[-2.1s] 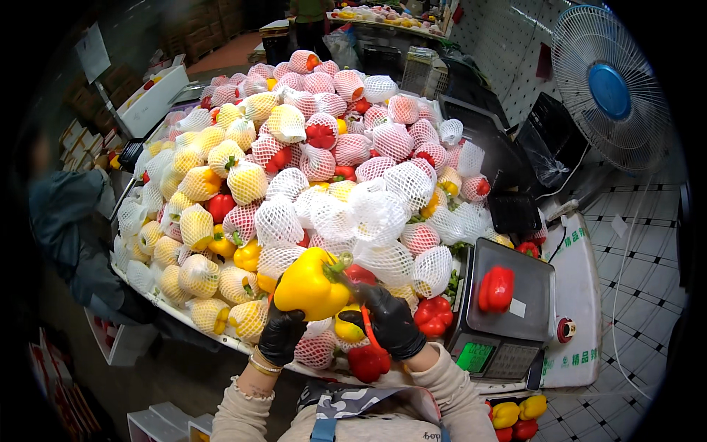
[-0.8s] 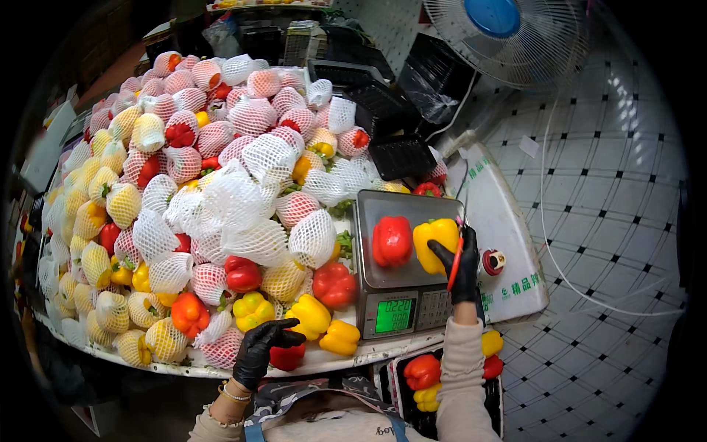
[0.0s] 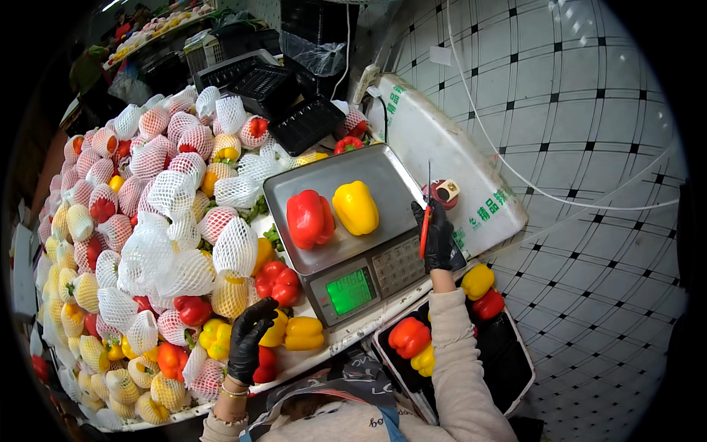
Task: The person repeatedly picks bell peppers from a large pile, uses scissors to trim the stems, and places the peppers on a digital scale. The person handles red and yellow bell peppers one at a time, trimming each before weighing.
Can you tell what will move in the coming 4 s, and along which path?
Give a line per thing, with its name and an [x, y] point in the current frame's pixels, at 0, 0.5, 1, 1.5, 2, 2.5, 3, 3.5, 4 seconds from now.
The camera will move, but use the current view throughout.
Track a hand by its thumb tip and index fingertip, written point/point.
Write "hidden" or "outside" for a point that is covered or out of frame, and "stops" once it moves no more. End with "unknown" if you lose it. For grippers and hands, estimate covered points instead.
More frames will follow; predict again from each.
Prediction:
orange-handled scissors: [426, 215] [374, 208] [410, 178] [281, 298] [275, 292] [157, 330] [146, 349] [174, 309] [186, 362]
large yellow bell pepper: [356, 208] [352, 206] [391, 184] [260, 287] [257, 291] [229, 303] stops
yellow bell pepper: hidden hidden [89, 357] [89, 357] [97, 352] [102, 364] [159, 368] [149, 381] [156, 374]
white foam net sleeve: hidden hidden [86, 354] [86, 354] [97, 348] [105, 344] [137, 333] [175, 320] [185, 344]
left hand: [267, 322]/[267, 302] [286, 319]/[289, 306] [243, 359]/[246, 344] [127, 354]/[107, 348] [114, 360]/[91, 337] [98, 371]/[98, 349] [161, 369]/[157, 358] [162, 395]/[135, 383] [169, 382]/[137, 369]
right hand: [414, 209]/[428, 202] [350, 210]/[378, 180] [387, 183]/[401, 164] [263, 311]/[259, 272] [267, 314]/[266, 271] [177, 373]/[144, 310] [164, 378]/[147, 350] [171, 331]/[159, 300] [204, 385]/[172, 356]

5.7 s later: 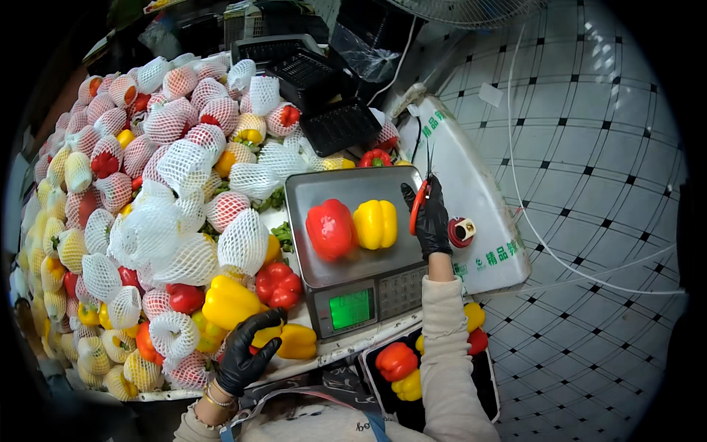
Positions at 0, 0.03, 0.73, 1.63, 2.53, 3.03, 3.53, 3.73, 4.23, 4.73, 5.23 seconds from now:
orange-handled scissors: [423, 193] [425, 196] [381, 216] [490, 380] [474, 347] [387, 245] [393, 251] stops
red bell pepper: [330, 229] [330, 229] [334, 228] [455, 404] [461, 385] stops
yellow bell pepper: [374, 224] [374, 224] [370, 216] [483, 379] [485, 369] stops
bunch of white foam nets: [158, 234] [158, 234] [158, 234] [158, 234] [158, 234] [163, 222] [122, 240] [160, 352] [197, 341] [137, 279] [143, 263]
left hand: [279, 343]/[277, 318] [280, 340]/[276, 311] [332, 251]/[323, 196] [448, 420]/[463, 378] [419, 405]/[431, 371] [201, 261]/[179, 198] [98, 269]/[105, 248] [125, 352]/[128, 322] [203, 349]/[189, 319] [131, 312]/[95, 279] [148, 285]/[138, 278]
right hand: [410, 192]/[427, 176] [412, 195]/[430, 179] [364, 225]/[398, 200] [475, 384]/[499, 368] [464, 352]/[476, 335] [386, 236]/[393, 206] [269, 168]/[280, 137] [279, 175]/[295, 163] [214, 230]/[201, 210] [158, 249]/[143, 227] [126, 249]/[121, 230]

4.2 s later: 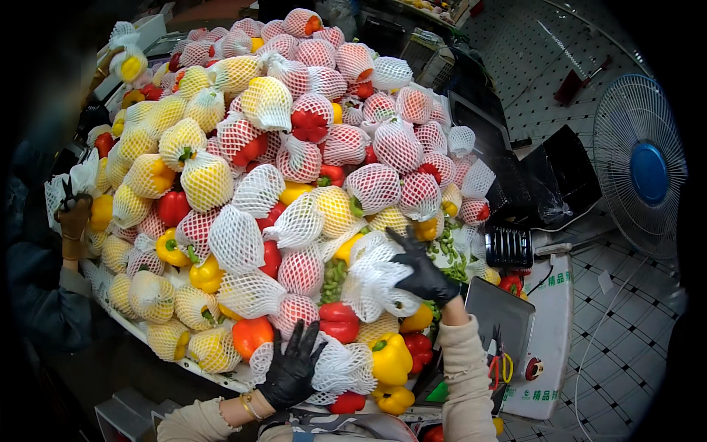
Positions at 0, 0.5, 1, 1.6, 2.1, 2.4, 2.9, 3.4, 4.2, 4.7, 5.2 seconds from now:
orange-handled scissors: [499, 362] [499, 362] [499, 362] [499, 362] [499, 362] [499, 362] [499, 362] [499, 362] [499, 362] [499, 362] [494, 342]
bunch of white foam nets: [320, 367] [272, 262] [280, 245] [303, 300] outside outside outside outside hidden hidden hidden
left hand: [318, 373]/[322, 343] [248, 297]/[217, 231] [269, 270]/[259, 254] [284, 377]/[221, 341] outside outside outside outside outside outside outside/[266, 441]
right hand: [395, 280]/[393, 256] [311, 251]/[305, 218] [271, 224]/[271, 198] [280, 330]/[279, 282] outside outside outside outside unknown

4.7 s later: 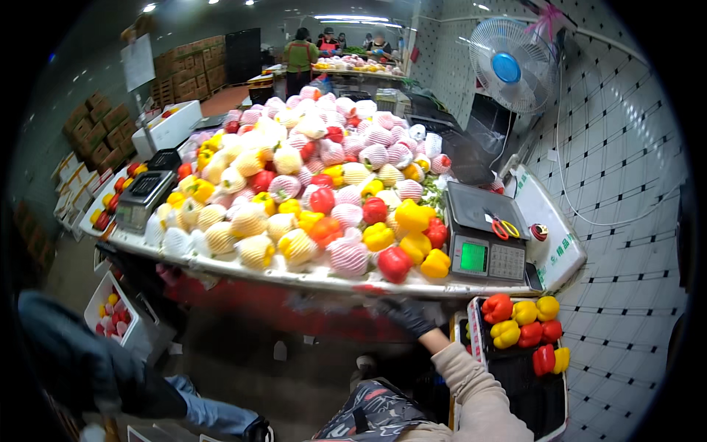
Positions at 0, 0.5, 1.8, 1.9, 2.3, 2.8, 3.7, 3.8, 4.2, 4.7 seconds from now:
orange-handled scissors: [500, 227] [505, 235] [442, 212] [465, 200] [495, 214] [516, 206] [417, 202] [419, 203] [430, 203] [418, 193]
large yellow bell pepper: [412, 217] [412, 217] [426, 207] [447, 192] [487, 206] stops
large red bell pepper: hidden hidden hidden hidden [380, 134] [371, 143] [402, 201] [403, 202] [403, 205] [404, 188]
white foam net sleeve: hidden hidden hidden hidden [380, 133] [371, 140] [400, 193] [401, 194] [402, 190] [408, 177]
left hand: [265, 424]/[264, 415] [344, 337]/[346, 330] [395, 261]/[398, 255] [394, 254]/[397, 246] [404, 193]/[398, 171] [384, 166]/[370, 145] [391, 201]/[379, 193] [388, 200]/[381, 194] [382, 227]/[375, 223] [343, 182]/[332, 164]
right hand: [388, 308]/[388, 300] [510, 236]/[514, 232] [429, 222]/[433, 198] [447, 209]/[452, 186] [481, 216]/[494, 207] [510, 200]/[506, 199] [403, 212]/[393, 205] [404, 212]/[395, 206] [417, 204]/[411, 201] [409, 202]/[420, 183]

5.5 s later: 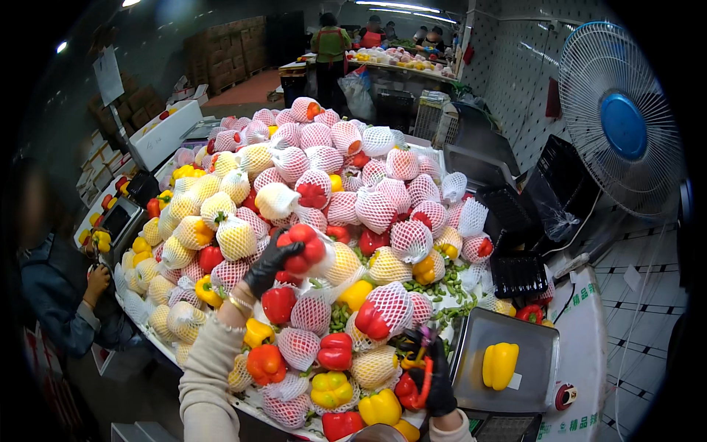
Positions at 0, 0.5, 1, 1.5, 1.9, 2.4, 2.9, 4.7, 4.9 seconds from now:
orange-handled scissors: [425, 362] [378, 355] [381, 355] [347, 323] [434, 332] [385, 416] [380, 427] [556, 398] [551, 400]
red bell pepper: [302, 249] [335, 352] [317, 358] [352, 377] [358, 410] [336, 401] [320, 406] [523, 362] [523, 362]
white foam net sleeve: [319, 255] [350, 332] [360, 342] [321, 314] [342, 293] stops
left hand: [304, 245]/[304, 229] [303, 328]/[316, 315] [332, 385]/[288, 339] [338, 373]/[335, 346] [348, 407]/[336, 385] [318, 404]/[337, 385] [303, 411]/[319, 384] [416, 395]/[402, 407] [433, 385]/[422, 391]
right hand: [402, 372]/[423, 331] [352, 368]/[351, 332] [354, 364]/[373, 335] [348, 314]/[353, 300] [414, 338]/[419, 319] [369, 423]/[372, 393] [368, 437]/[377, 412] [568, 393]/[558, 386] [554, 394]/[552, 390]

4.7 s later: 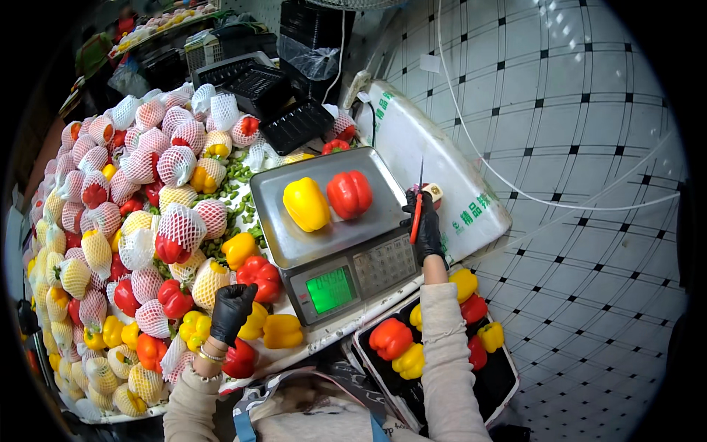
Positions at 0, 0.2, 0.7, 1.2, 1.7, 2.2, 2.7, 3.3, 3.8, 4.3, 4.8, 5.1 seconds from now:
orange-handled scissors: [419, 206] [414, 209] [338, 176] [493, 374] [451, 382] [439, 295] [264, 238] [204, 198] [224, 289] [219, 276] [205, 280] [197, 267]
large yellow bell pepper: [306, 204] [306, 204] [314, 199] [448, 373] [426, 403] hidden hidden hidden hidden hidden hidden hidden
large red bell pepper: [178, 235] [178, 235] [178, 235] [178, 235] [178, 235] [178, 235] [181, 232] [141, 291] [156, 302] [160, 301] [177, 305] [184, 285]
white foam net sleeve: [181, 228] [181, 228] [181, 228] [181, 228] [181, 228] [181, 228] [186, 225] [166, 184] [163, 198] stops
red bell pepper: [349, 194] [349, 194] [337, 193] [479, 377] [448, 379] [442, 382] hidden hidden hidden hidden hidden hidden
left hand: [254, 287]/[253, 305] [263, 267]/[258, 280] [314, 217]/[310, 172] [425, 388]/[460, 352] [418, 413]/[430, 381] [336, 330]/[343, 314] [192, 240]/[160, 234] [125, 309]/[139, 282] [144, 328]/[153, 301] [137, 317]/[157, 289] [195, 293]/[182, 281] [179, 300]/[169, 281]
right hand: [427, 194]/[413, 194] [410, 202]/[407, 201] [342, 176]/[351, 170] [472, 375]/[500, 354] [446, 384]/[464, 366] [424, 301]/[439, 281] [257, 238]/[249, 212] [195, 210]/[200, 176] [219, 301]/[202, 270] [210, 286]/[205, 270] [208, 336]/[185, 262] [181, 293]/[164, 280]

